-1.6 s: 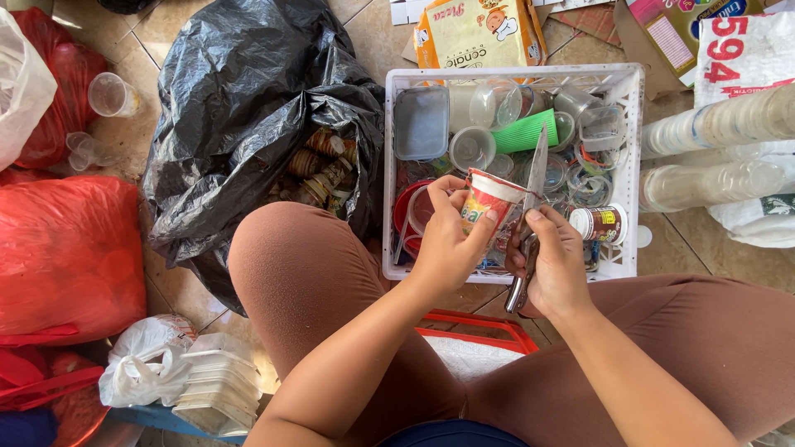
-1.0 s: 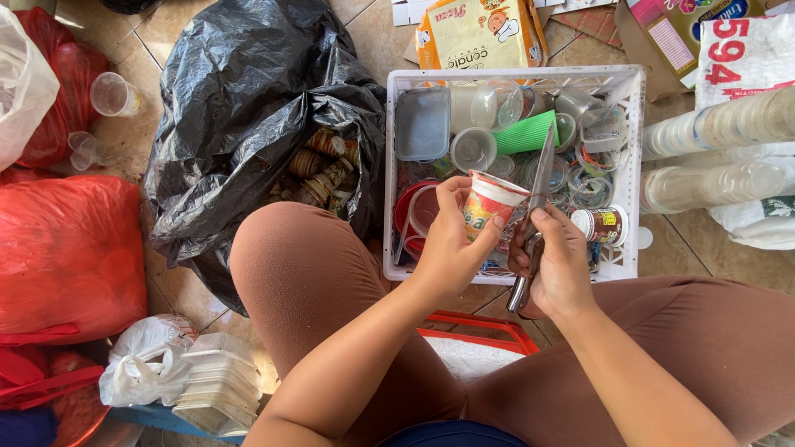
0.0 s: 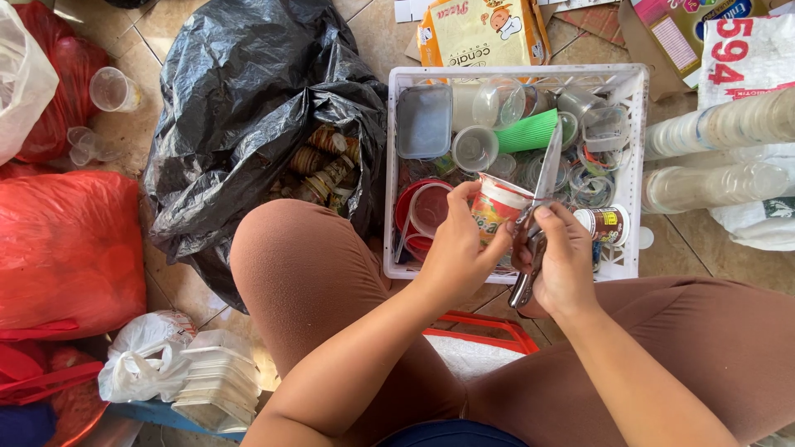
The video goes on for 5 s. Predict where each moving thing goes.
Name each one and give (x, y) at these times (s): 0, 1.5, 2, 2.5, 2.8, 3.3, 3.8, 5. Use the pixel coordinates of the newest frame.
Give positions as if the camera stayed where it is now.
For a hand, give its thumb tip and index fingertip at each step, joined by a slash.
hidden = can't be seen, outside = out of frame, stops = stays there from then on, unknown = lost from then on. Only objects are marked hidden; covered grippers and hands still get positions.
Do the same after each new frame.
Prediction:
red and white printed plastic cup: (498, 209) (493, 204) (496, 206) (493, 200) (493, 199) (497, 203) (498, 206) (499, 187)
kitchen knife: (538, 214) (534, 216) (536, 211) (535, 211) (535, 212) (533, 214) (559, 206) (573, 205)
left hand: (506, 229)/(475, 189) (498, 220)/(468, 181) (502, 226)/(475, 180) (498, 222)/(475, 179) (497, 221)/(476, 182) (497, 224)/(480, 183) (503, 229)/(469, 177) (494, 203)/(470, 178)
right hand: (539, 204)/(531, 217) (533, 210)/(528, 229) (537, 203)/(526, 223) (537, 204)/(529, 222) (535, 205)/(527, 224) (534, 210)/(519, 222) (567, 196)/(553, 211) (524, 223)/(561, 219)

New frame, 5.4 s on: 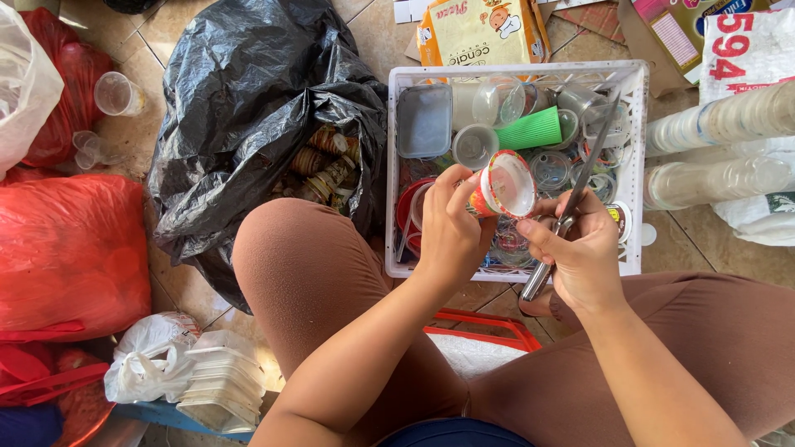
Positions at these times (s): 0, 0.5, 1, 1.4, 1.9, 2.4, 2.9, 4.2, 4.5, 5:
red and white printed plastic cup: (501, 187) (499, 192) (428, 167) (369, 187) (479, 149) (676, 191) (641, 198) (495, 167) (504, 162) (580, 131)
kitchen knife: (571, 204) (570, 220) (566, 185) (456, 247) (542, 195) (724, 210) hidden (708, 273) (710, 219) (757, 242)
short stack of printed plastic cups: hidden hidden hidden hidden (727, 140) (727, 140) (727, 140) outside outside outside
left hand: (495, 202)/(476, 179) (494, 201)/(476, 178) (457, 180)/(385, 148) (371, 192)/(347, 179) (436, 243)/(377, 165) unknown
right hand: (521, 222)/(562, 215) (525, 226)/(567, 219) (523, 212)/(557, 210) (419, 213)/(423, 203) (519, 198)/(515, 169) (685, 211)/(696, 215) (642, 227)/(648, 212) (688, 282)/(714, 270) (661, 213)/(692, 207) (726, 247)/(693, 209)

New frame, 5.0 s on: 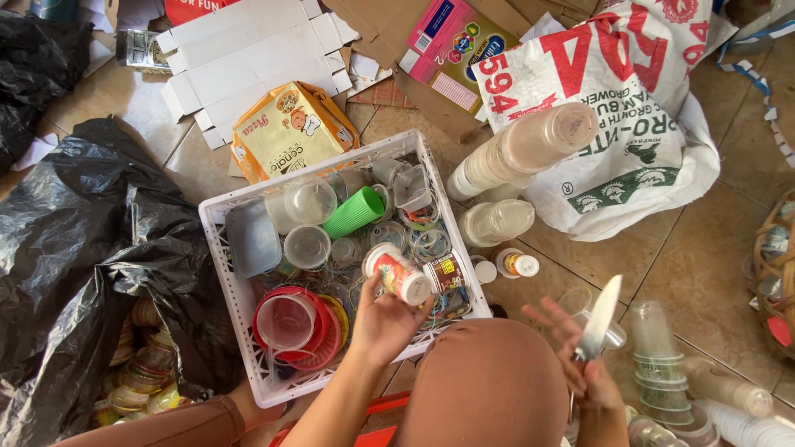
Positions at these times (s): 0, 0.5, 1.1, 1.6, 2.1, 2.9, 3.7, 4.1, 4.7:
red and white printed plastic cup: (397, 274) (369, 254) (544, 278) (586, 294) outside stops
kitchen knife: (591, 340) (577, 313) (654, 333) (617, 293) (713, 380) (50, 259) (390, 307) (518, 347) (616, 400)
yellow-rimmed printed plastic cup: hidden hidden hidden hidden hidden hidden (234, 400) (325, 344) (316, 356)
left hand: (376, 276)/(403, 273) (346, 253)/(382, 247) (523, 306)/(519, 261) (183, 371)/(144, 345) (230, 414)/(207, 378) (307, 384)/(299, 359) (313, 446)/(275, 367) (314, 347)/(325, 349) (319, 354)/(307, 364)
right hand: (561, 357)/(541, 304) (555, 319)/(545, 276) (588, 324)/(609, 287) (579, 300)/(602, 297) (695, 330)/(730, 343) (52, 260)/(56, 199) (341, 308)/(364, 242) (486, 352)/(503, 311) (590, 397)/(608, 371)

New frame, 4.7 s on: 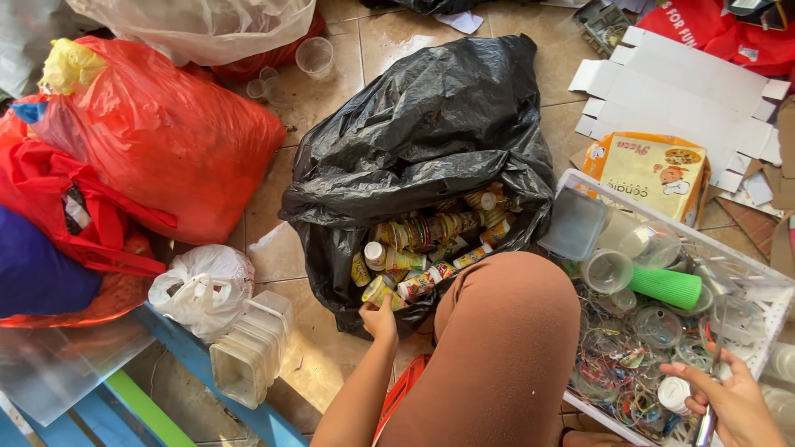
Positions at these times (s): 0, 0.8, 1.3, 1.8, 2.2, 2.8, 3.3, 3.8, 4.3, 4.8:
kitchen knife: (714, 379) (610, 281) (551, 292) (532, 279) (535, 279) (482, 319) stops
yellow-rimmed printed plastic cup: (383, 296) (537, 353) (470, 296) (476, 298) (436, 295) (372, 330) (369, 336) stops
left hand: (388, 293)/(372, 303) (547, 374)/(535, 301) (484, 325)/(470, 259) (488, 336)/(474, 265) (437, 332)/(443, 270) (366, 340)/(400, 312) (365, 330)/(399, 321) (366, 325)/(398, 334) (366, 326)/(403, 340) (361, 323)/(394, 331)
right hand: (685, 371)/(707, 351) (622, 294)/(596, 265) (581, 286)/(548, 287) (557, 286)/(535, 279) (547, 280)/(543, 273) (513, 338)/(474, 310) (513, 333)/(474, 315) (508, 330)/(469, 313) (505, 331)/(469, 311) (511, 330)/(472, 312)

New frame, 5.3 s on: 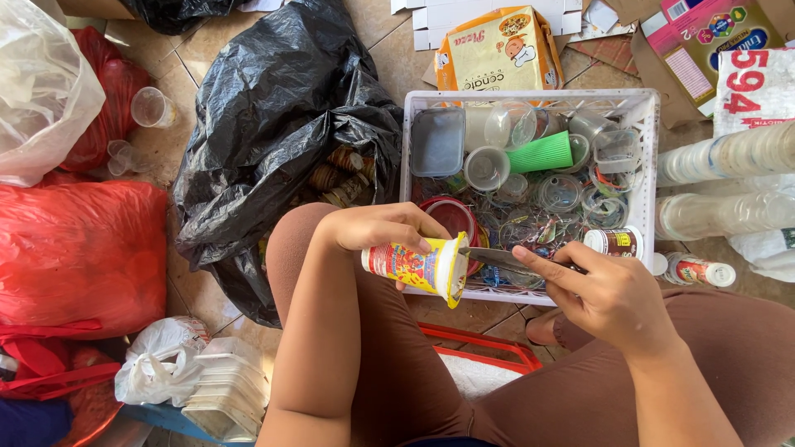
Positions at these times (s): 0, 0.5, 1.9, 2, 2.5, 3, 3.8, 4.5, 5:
kitchen knife: (524, 261) (529, 262) (546, 251) (544, 251) (552, 247) (545, 253) (531, 252) stops
yellow-rimmed printed plastic cup: (416, 264) (413, 261) (418, 234) (418, 235) (417, 235) (420, 237) (422, 244) stops
left hand: (415, 250)/(446, 262) (412, 248)/(442, 258) (401, 227)/(444, 218) (399, 228)/(447, 218) (398, 227)/(443, 221) (402, 229)/(444, 217) (423, 237)/(448, 222) (420, 238)/(447, 231) (420, 240)/(449, 230)
right hand: (551, 275)/(517, 248) (557, 278)/(520, 250) (560, 267)/(544, 247) (555, 267)/(536, 239) (565, 262)/(544, 232) (558, 269)/(538, 240) (558, 266)/(525, 239) stops

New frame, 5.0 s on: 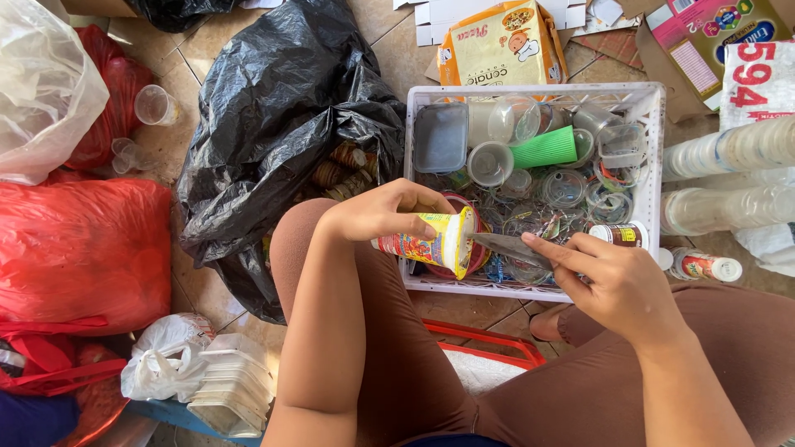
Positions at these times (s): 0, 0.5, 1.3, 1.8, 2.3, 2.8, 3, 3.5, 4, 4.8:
yellow-rimmed printed plastic cup: (425, 240) (421, 234) (432, 238) (435, 234) (441, 233) (436, 232) (440, 234) (435, 228) (435, 220) (433, 219)
left hand: (423, 236)/(453, 226) (418, 232)/(445, 217) (431, 240)/(458, 222) (431, 238)/(459, 217) (433, 238)/(461, 216) (426, 240)/(456, 213) (430, 243)/(460, 216) (419, 236)/(453, 210) (418, 232)/(450, 204) (424, 233)/(452, 200)
right hand: (561, 262)/(526, 235) (564, 262)/(527, 234) (555, 267)/(521, 236) (557, 265)/(526, 237) (554, 263)/(524, 231) (564, 268)/(532, 239) (560, 270)/(528, 239) (559, 278)/(530, 246) (556, 276)/(529, 244) (549, 275)/(524, 244)

